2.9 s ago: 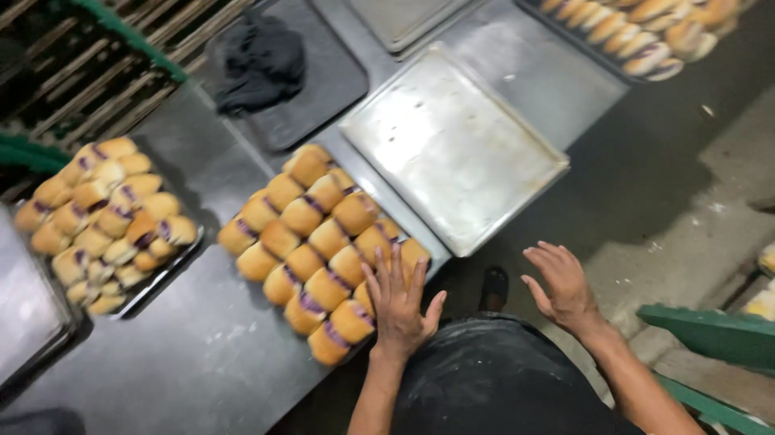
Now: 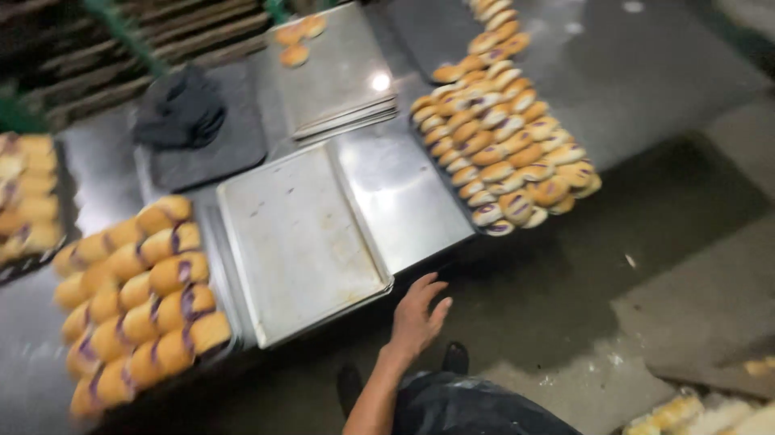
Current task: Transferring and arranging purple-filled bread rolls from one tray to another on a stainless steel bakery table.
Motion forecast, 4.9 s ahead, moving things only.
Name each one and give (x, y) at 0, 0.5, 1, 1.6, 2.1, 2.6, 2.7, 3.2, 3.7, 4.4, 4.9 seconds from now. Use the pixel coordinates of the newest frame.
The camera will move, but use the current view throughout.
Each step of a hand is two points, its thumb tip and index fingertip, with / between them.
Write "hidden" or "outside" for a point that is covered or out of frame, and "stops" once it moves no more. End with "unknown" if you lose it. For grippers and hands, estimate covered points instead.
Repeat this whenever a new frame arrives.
metal baking sheet with spaced rolls: hidden hidden (509, 251) (258, 259) (236, 241) stops
golden-brown purple-filled roll: hidden hidden hidden (214, 325) (214, 321) (215, 310) (221, 309) (228, 312) (220, 320) outside (6, 285)
golden purple-filled roll: hidden hidden hidden (309, 292) (292, 285) (286, 280) (288, 279) (289, 279) (292, 277) (185, 276) (124, 281)
golden purple-filled roll: hidden hidden hidden (278, 182) (256, 173) stops
pale purple-filled roll: hidden hidden hidden (249, 215) (234, 205) stops
small pale purple-filled roll: hidden hidden hidden (245, 194) (227, 184) stops
pale purple-filled roll: hidden hidden hidden (246, 246) (234, 235) stops
scored purple-filled roll: hidden hidden hidden (283, 202) (261, 191) stops
scored purple-filled roll: hidden hidden hidden (256, 277) (246, 262) stops
left hand: (451, 302)/(447, 283) (337, 307)/(337, 291) (229, 326)/(233, 307) (172, 355)/(199, 353) (191, 374)/(184, 365) (235, 311)/(197, 306) (237, 309)/(199, 306) (249, 319)/(212, 308) (232, 329)/(211, 311) (5, 364)/outside (14, 302)/outside

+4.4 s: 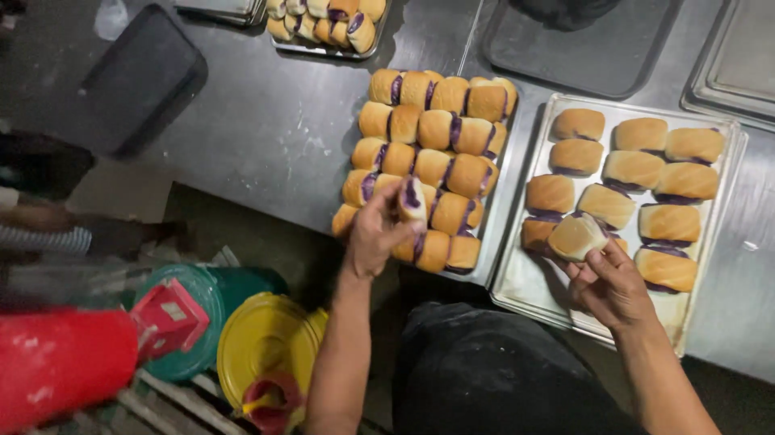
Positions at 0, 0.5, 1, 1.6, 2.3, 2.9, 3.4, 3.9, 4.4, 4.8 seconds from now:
golden-brown purple-filled roll: (412, 202) (400, 103) (401, 102) (405, 97) (418, 93) stops
golden purple-filled roll: (576, 238) (512, 192) (433, 102) (441, 101) (456, 96) stops
golden purple-filled roll: (694, 145) (694, 145) (694, 145) (694, 145) (694, 145) (722, 143) (732, 138) (521, 97) (493, 104) (493, 104)
left hand: (419, 225)/(410, 181) (388, 121)/(396, 77) (395, 125)/(395, 79) (402, 120)/(393, 75) (355, 170)/(340, 144) (357, 230)/(345, 218) (347, 228)/(338, 219) (339, 221)/(334, 212) (312, 238)/(307, 231) (361, 209)/(356, 197)
right hand: (592, 252)/(581, 225) (508, 203)/(519, 176) (428, 119)/(438, 77) (436, 121)/(442, 77) (724, 186)/(763, 172) (706, 142)/(757, 145) (713, 154)/outside (523, 125)/(537, 45) (541, 105)/(547, 57) (647, 141)/(685, 112)

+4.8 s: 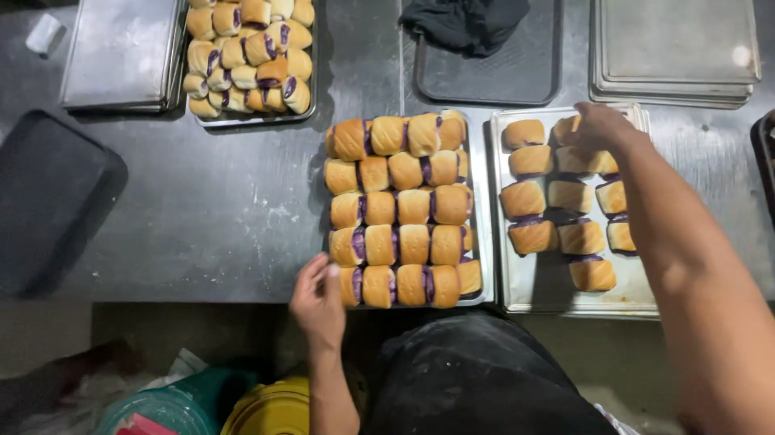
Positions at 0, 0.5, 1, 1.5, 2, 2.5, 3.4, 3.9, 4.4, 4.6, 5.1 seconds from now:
small purple-filled roll: (523, 133) (523, 133) (529, 128) (518, 131) (356, 190) (342, 190) (349, 184) stops
scored purple-filled roll: (530, 161) (530, 161) (530, 161) (538, 156) (532, 161) (555, 149) (377, 180) (375, 178) (391, 177) stops
left hand: (332, 270)/(323, 259) (515, 150)/(507, 140) (541, 130)/(510, 122) (526, 131)/(506, 121) (359, 189)/(347, 178) (352, 209)/(328, 179) (351, 208)/(330, 172) (346, 206)/(330, 172) (368, 219)/(350, 199) (380, 238)/(367, 221) (388, 275)/(376, 262)
right hand: (558, 136)/(577, 105) (560, 141)/(598, 120) (572, 135)/(595, 111) (531, 182)/(551, 145) (528, 166)/(534, 138) (550, 143)/(562, 128) (372, 202)/(369, 166) (374, 202)/(376, 170) (550, 201)/(570, 213) (609, 216)/(625, 200) (564, 141)/(600, 131)

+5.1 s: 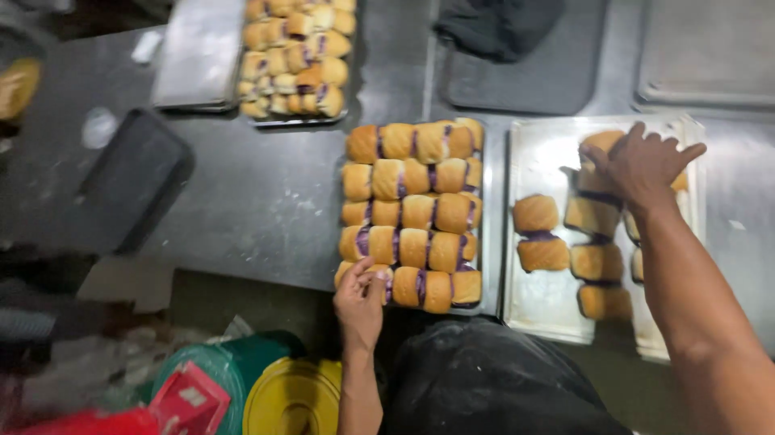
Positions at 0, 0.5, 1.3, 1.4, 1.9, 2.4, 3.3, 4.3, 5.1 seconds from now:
pale purple-filled roll: (596, 180) (601, 175) (443, 180) (432, 176) (438, 185) stops
small pale purple-filled roll: (601, 144) (603, 138) (479, 125) (479, 125) (502, 119) (484, 124) (346, 222) (371, 226) (373, 226)
golden-brown purple-filled roll: (535, 214) (535, 214) (535, 214) (535, 214) (535, 214) (535, 214) (547, 215) (400, 221) (411, 224)
left hand: (378, 273)/(370, 259) (356, 275)/(356, 266) (383, 204)/(375, 179) (397, 205)/(391, 168) (401, 213)/(389, 182) (448, 208)/(433, 184) (356, 229)/(343, 213) (364, 248)/(351, 209) (377, 240)/(358, 212)
right hand: (588, 147)/(633, 137) (581, 148)/(621, 110) (448, 200)/(434, 162) (433, 205)/(421, 163) (508, 134)/(532, 104) (488, 133)/(505, 112) (549, 231)/(547, 201) (392, 235)/(409, 203) (603, 220)/(616, 198)

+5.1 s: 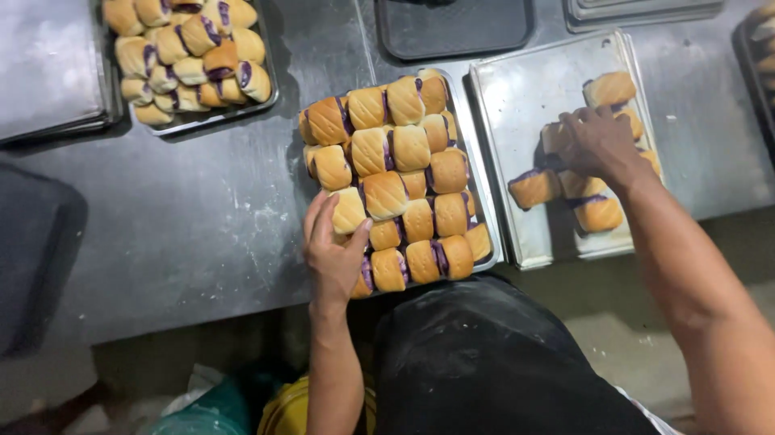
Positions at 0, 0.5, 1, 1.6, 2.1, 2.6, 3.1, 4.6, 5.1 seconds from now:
pale purple-filled roll: (557, 138) (567, 112) (569, 110) (422, 185) (421, 192) (426, 185) stops
scored purple-filled roll: (609, 89) (609, 89) (609, 89) (609, 89) (609, 89) (614, 86) (575, 87) (363, 258) (363, 258)
golden-brown purple-filled roll: (534, 188) (534, 188) (534, 188) (534, 188) (534, 188) (534, 188) (534, 188) (527, 193) (535, 170)
left hand: (366, 224)/(334, 197) (350, 247)/(323, 234) (339, 238)/(316, 224) (377, 222)/(366, 193) (377, 231)/(372, 194) (402, 233)/(380, 194) (515, 224)/(496, 194) (365, 303)/(339, 282) (362, 301)/(337, 283)
right hand: (564, 145)/(569, 122) (568, 123)/(573, 101) (566, 132)/(564, 108) (421, 213)/(423, 172) (429, 220)/(420, 176) (597, 103)/(639, 85) (572, 117)/(597, 67) (540, 206)/(524, 168) (531, 192)/(528, 153)

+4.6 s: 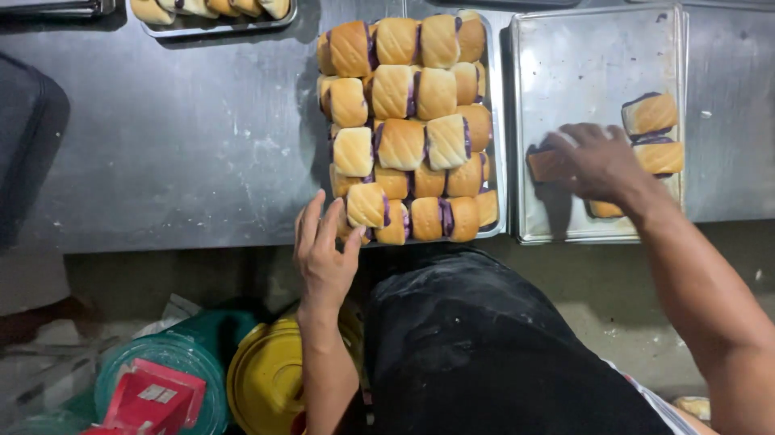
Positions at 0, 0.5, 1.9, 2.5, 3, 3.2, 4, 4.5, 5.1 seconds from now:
metal tray piled with rolls: (412, 130) (412, 130) (412, 130) (412, 130) (412, 130) (412, 130) (427, 92) stops
golden-brown purple-filled roll: (350, 48) (350, 48) (350, 48) (350, 48) (350, 48) (350, 48) outside outside outside
golden purple-filled roll: (396, 41) (396, 41) (396, 41) (396, 41) (396, 41) (396, 41) outside outside outside
golden purple-filled roll: (440, 40) (440, 40) (440, 40) (440, 40) (440, 40) (440, 40) outside outside outside
small purple-filled roll: (348, 101) (348, 101) (348, 101) (348, 101) (348, 101) (348, 101) (366, 49) (360, 43) (348, 43)
scored purple-filled roll: (392, 92) (392, 92) (392, 92) (392, 92) (392, 92) (392, 92) (413, 39) (412, 30) (398, 25)
pale purple-filled roll: (436, 93) (436, 93) (436, 93) (436, 93) (436, 93) (436, 93) (456, 37) (456, 30) (444, 18)
small pale purple-filled roll: (352, 151) (352, 151) (352, 151) (352, 151) (352, 151) (352, 151) (373, 99) (369, 93) (360, 91)
golden-brown purple-filled roll: (401, 144) (401, 144) (401, 144) (401, 144) (401, 144) (401, 144) (422, 94) (422, 87) (413, 80)
pale purple-filled roll: (447, 141) (447, 141) (447, 141) (447, 141) (447, 141) (447, 141) (467, 94) (470, 86) (463, 76)
scored purple-filled roll: (367, 204) (367, 204) (367, 204) (367, 204) (367, 204) (367, 204) (385, 155) (384, 152) (380, 151)
golden-brown purple-filled roll: (547, 163) (565, 138) (406, 178) (406, 178) (406, 178) (406, 178) (427, 150) (430, 146) (427, 140)
scored purple-filled roll: hidden hidden (605, 156) (452, 191) (437, 159) (437, 159) (472, 142) (481, 137) (479, 126)
left hand: (360, 229)/(338, 202) (357, 227)/(336, 202) (365, 223)/(347, 201) (347, 218)/(328, 198) (293, 190)/(286, 176) (321, 169)/(322, 159) (333, 144)/(339, 154) (332, 139)/(346, 135) (316, 132)/(348, 128)
right hand: (558, 177)/(554, 133) (555, 157)/(564, 116) (588, 157)/(637, 131) (460, 221)/(459, 161) (483, 148)/(502, 125) (492, 142)/(489, 155) (512, 124)/(507, 144) (532, 113)/(505, 134) (539, 90)/(519, 118)

